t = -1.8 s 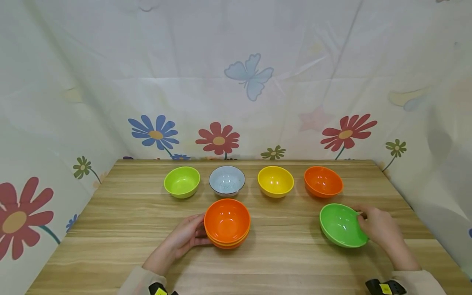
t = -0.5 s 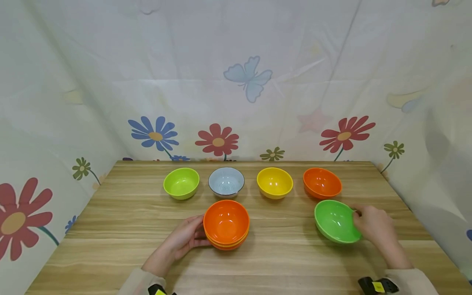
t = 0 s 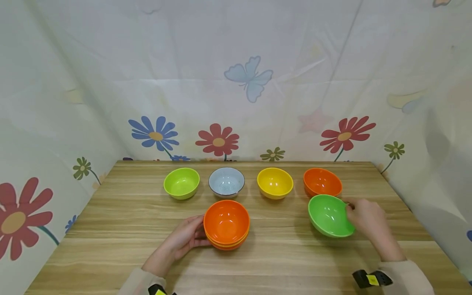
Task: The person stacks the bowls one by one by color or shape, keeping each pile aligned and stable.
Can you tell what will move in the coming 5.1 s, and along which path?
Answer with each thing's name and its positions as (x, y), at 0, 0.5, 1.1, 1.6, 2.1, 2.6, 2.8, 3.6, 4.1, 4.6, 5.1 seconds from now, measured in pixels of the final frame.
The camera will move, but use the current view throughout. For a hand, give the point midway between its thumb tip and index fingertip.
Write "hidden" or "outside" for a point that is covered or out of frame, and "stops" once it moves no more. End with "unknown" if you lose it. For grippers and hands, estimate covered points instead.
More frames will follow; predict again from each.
green bowl: (331, 216) (321, 210) (304, 206) (289, 202) (278, 199) (263, 196) (257, 196) (237, 203) (230, 210) (228, 214) (228, 218)
right hand: (345, 202) (335, 197) (317, 191) (301, 185) (291, 183) (276, 180) (270, 180) (249, 184) (243, 189) (241, 192) (240, 195)

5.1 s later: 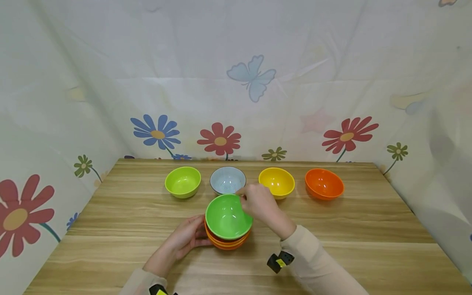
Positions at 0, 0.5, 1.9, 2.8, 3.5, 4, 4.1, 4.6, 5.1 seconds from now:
right hand: (242, 195) (242, 197) (241, 198) (242, 196) (250, 197) (249, 205) stops

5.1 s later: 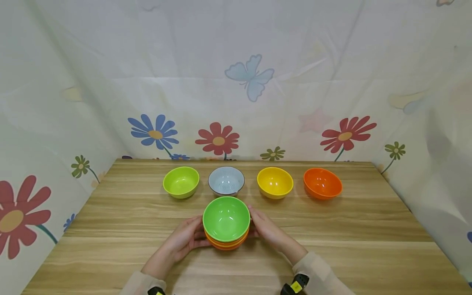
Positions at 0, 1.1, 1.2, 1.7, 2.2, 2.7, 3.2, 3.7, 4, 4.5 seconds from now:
left hand: (215, 214) (204, 209) (200, 207) (176, 199) (167, 188) (167, 182) (169, 180) (173, 181) stops

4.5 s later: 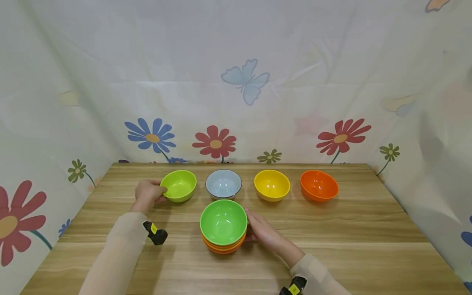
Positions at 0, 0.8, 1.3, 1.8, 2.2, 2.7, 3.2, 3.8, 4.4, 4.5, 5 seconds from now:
lime green bowl: (178, 186) (178, 186) (177, 193) (181, 192) (183, 192) (190, 194) (200, 201) (216, 208) (222, 214) stops
left hand: (170, 185) (169, 184) (169, 185) (175, 180) (179, 176) (188, 175) (199, 181) (215, 188) (219, 194) (220, 195) (221, 198)

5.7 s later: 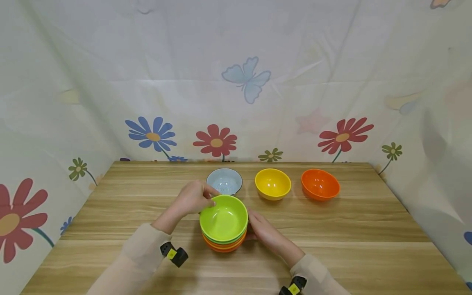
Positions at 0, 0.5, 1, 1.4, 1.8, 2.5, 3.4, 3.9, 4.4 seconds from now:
left hand: (222, 199) (222, 199) (222, 199) (222, 199) (222, 199) (221, 195) (214, 186) (209, 179) (207, 177)

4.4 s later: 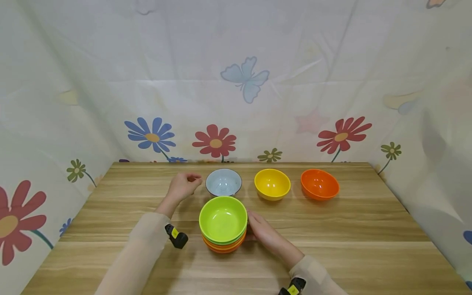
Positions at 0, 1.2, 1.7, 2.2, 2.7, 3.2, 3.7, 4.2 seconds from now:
left hand: (207, 177) (212, 179) (216, 180) (216, 181) (215, 180) (214, 180) stops

